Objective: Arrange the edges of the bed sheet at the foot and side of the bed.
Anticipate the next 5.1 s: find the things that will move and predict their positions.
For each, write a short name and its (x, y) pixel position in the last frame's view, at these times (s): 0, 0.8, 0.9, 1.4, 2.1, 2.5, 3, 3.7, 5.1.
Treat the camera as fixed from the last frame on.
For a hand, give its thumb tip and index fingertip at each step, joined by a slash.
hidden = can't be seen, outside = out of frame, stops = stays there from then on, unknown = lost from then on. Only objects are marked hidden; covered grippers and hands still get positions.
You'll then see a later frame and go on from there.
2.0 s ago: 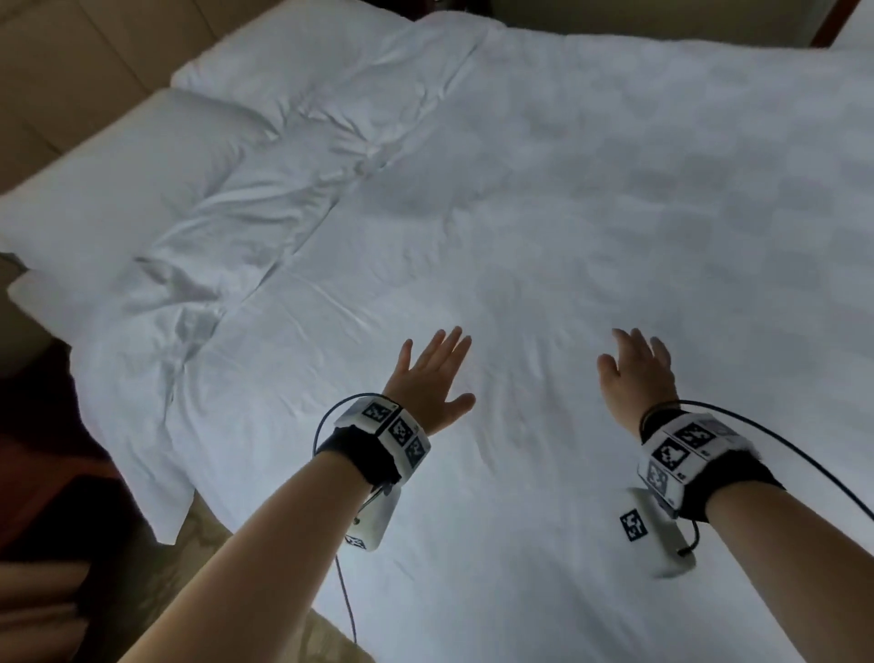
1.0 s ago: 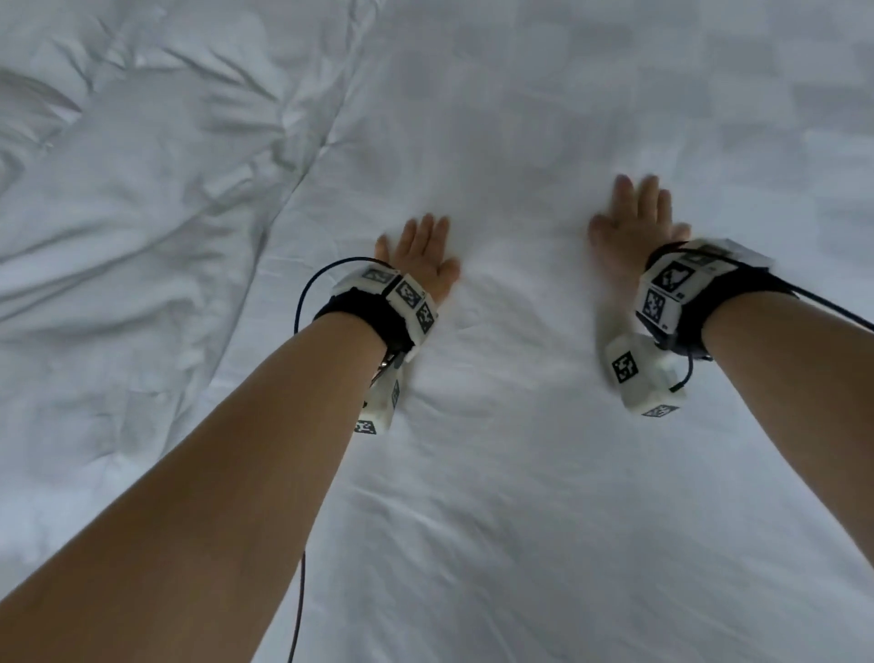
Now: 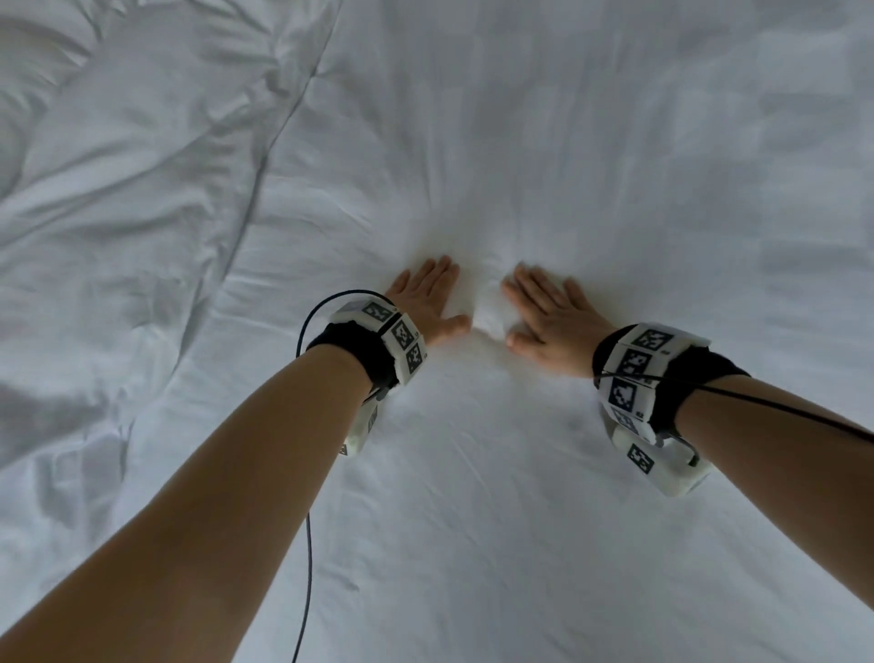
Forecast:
white checkered duvet: (505, 219) (593, 327) (615, 342) (627, 380) (386, 402) (331, 349) (268, 341) (240, 394) (312, 600)
left hand: (465, 317)/(454, 262) (492, 533)/(454, 426) (495, 566)/(460, 446) (509, 641)/(472, 503) (257, 556)/(199, 545) (285, 380)/(225, 349) (191, 442)/(151, 428) (130, 603)/(119, 586) outside/(289, 662)
right hand: (505, 335)/(505, 279) (515, 578)/(502, 468) (528, 616)/(505, 500) (842, 539)/(833, 457) (374, 584)/(367, 484) (385, 279)/(381, 235) (329, 268)/(329, 225) (211, 531)/(205, 485) outside

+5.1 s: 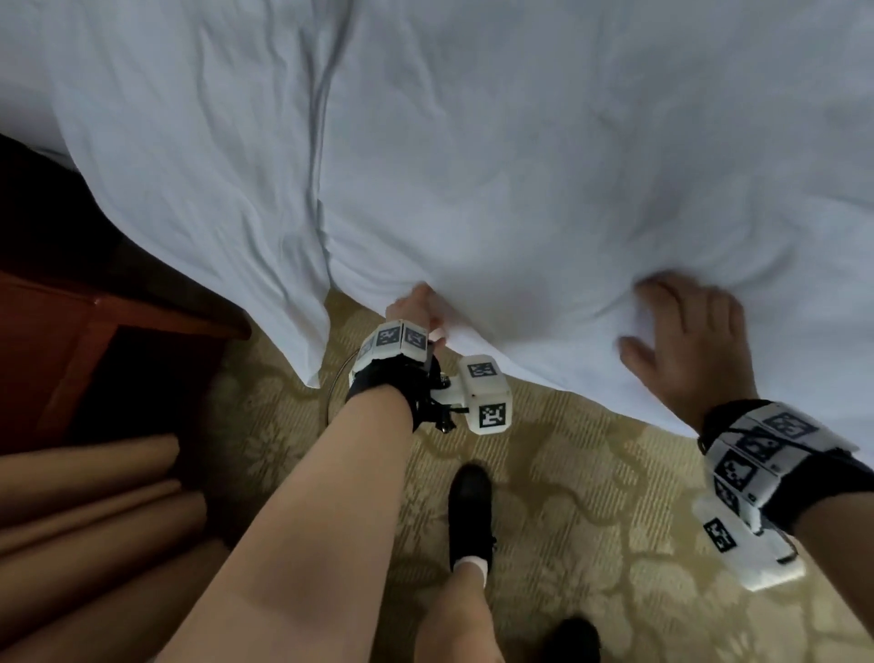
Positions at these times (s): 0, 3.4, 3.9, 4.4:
white checkered duvet: (533, 150) outside outside outside
left hand: (429, 288)/(431, 303) (620, 383)/(582, 362) unknown
right hand: (632, 333)/(652, 286) outside outside outside

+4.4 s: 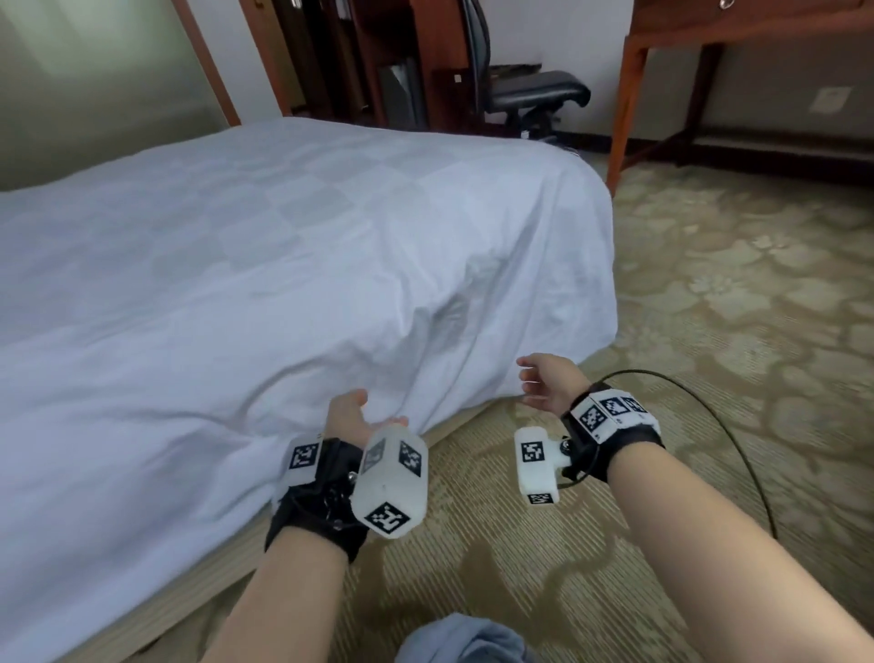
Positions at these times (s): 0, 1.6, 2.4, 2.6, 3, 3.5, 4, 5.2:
white checkered duvet: (287, 260) (303, 251) (361, 245) (359, 243) (359, 234) (322, 241) (328, 241) (261, 264)
left hand: (379, 393)/(397, 401) (432, 322)/(444, 337) (390, 336)/(428, 275) (400, 347)/(431, 278) (417, 310)/(423, 288) (403, 298)/(402, 298) (386, 300)/(397, 298) (309, 382)/(295, 343)
right hand: (522, 362)/(518, 363) (556, 313)/(557, 326) unknown

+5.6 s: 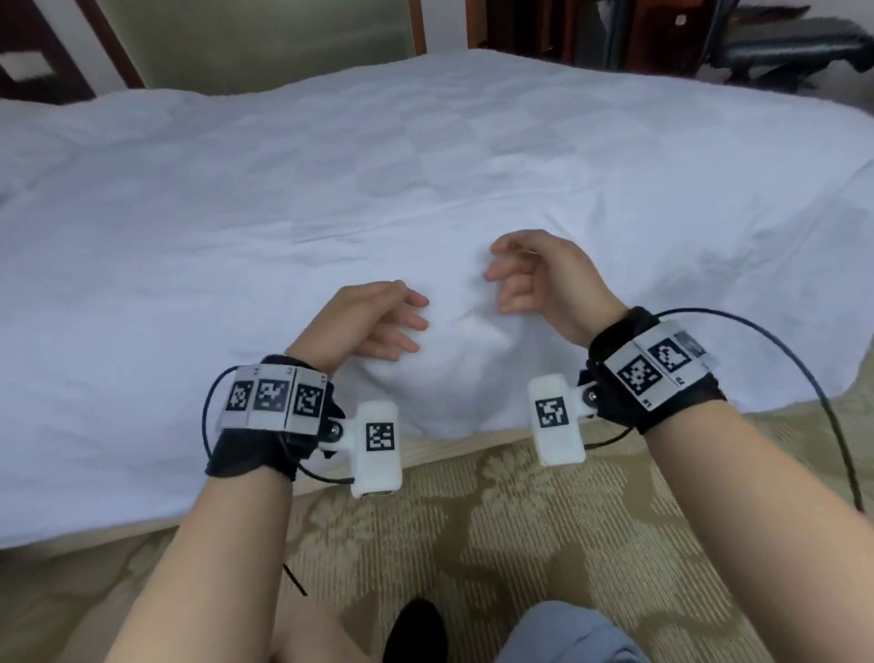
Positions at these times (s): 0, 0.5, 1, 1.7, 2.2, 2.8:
white checkered duvet: (410, 212) (345, 247) (277, 249) (161, 276) (122, 301) outside
left hand: (405, 285)/(426, 308) (328, 381)/(365, 403) (265, 365)/(276, 381) (144, 424)/(86, 425) (170, 491)/(117, 442) (69, 546)/(105, 491)
right hand: (515, 240)/(495, 253) (450, 340)/(437, 380) (338, 338)/(326, 357) (217, 397)/(184, 363) (237, 423)/(208, 393) (25, 451)/outside

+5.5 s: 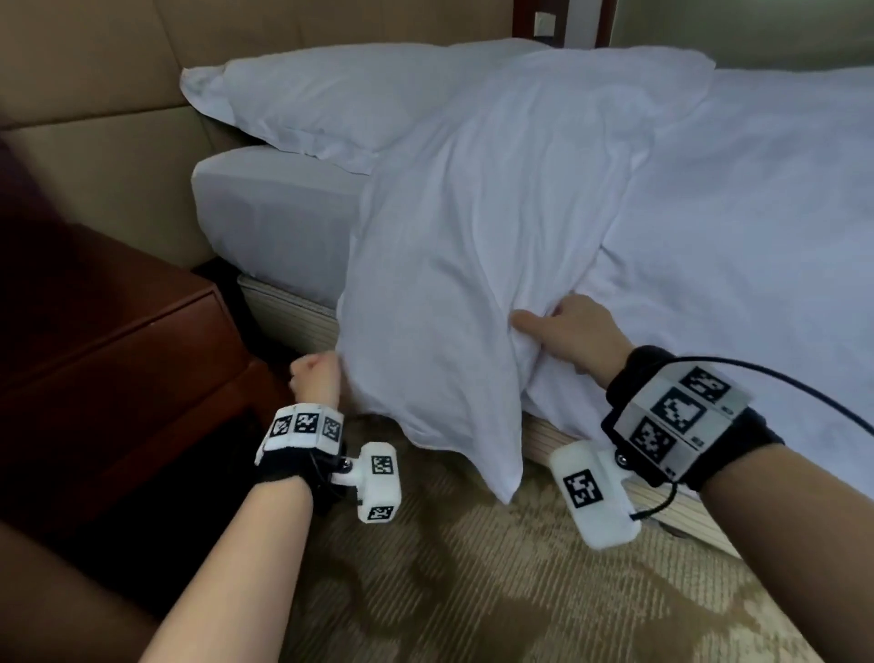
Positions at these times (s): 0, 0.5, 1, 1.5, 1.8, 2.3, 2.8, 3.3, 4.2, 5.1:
white checkered duvet: (642, 232) (641, 239) (630, 248) (620, 250) (627, 253) (626, 257) (632, 264) (865, 124) stops
left hand: (336, 354)/(331, 363) (311, 355)/(312, 362) (406, 413)/(415, 431) (359, 397)/(366, 402) (380, 395)/(360, 405) (326, 411)/(336, 414) (383, 368)/(364, 402) (345, 295)/(359, 296) outside outside
right hand: (510, 309)/(531, 325) (578, 301)/(600, 356) (568, 387)/(579, 393) (557, 442)/(562, 444) (538, 441)/(550, 452) (540, 449)/(554, 466) (548, 447)/(558, 465) (605, 306)/(582, 308) outside outside

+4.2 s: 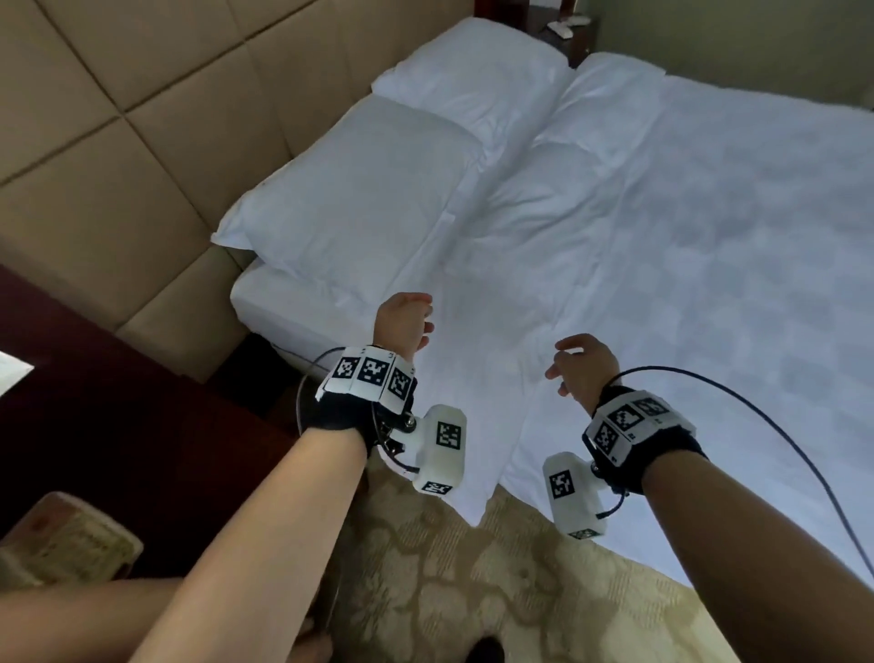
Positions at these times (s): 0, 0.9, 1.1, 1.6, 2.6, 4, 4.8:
white checkered duvet: (683, 273) (683, 273) (683, 273) (683, 273) (673, 251) (689, 249) (672, 236)
left hand: (422, 311)/(436, 300) (474, 161)/(490, 151) (475, 151)/(487, 145) (478, 165)/(473, 177) (484, 202)/(479, 201) (497, 239)/(492, 246) (479, 196)/(473, 200)
right hand: (565, 358)/(555, 349) (615, 219)/(606, 222) (612, 220)/(601, 226) (592, 229)/(594, 239) (573, 225)/(575, 230) (602, 218)/(604, 218) (607, 222)/(608, 228)

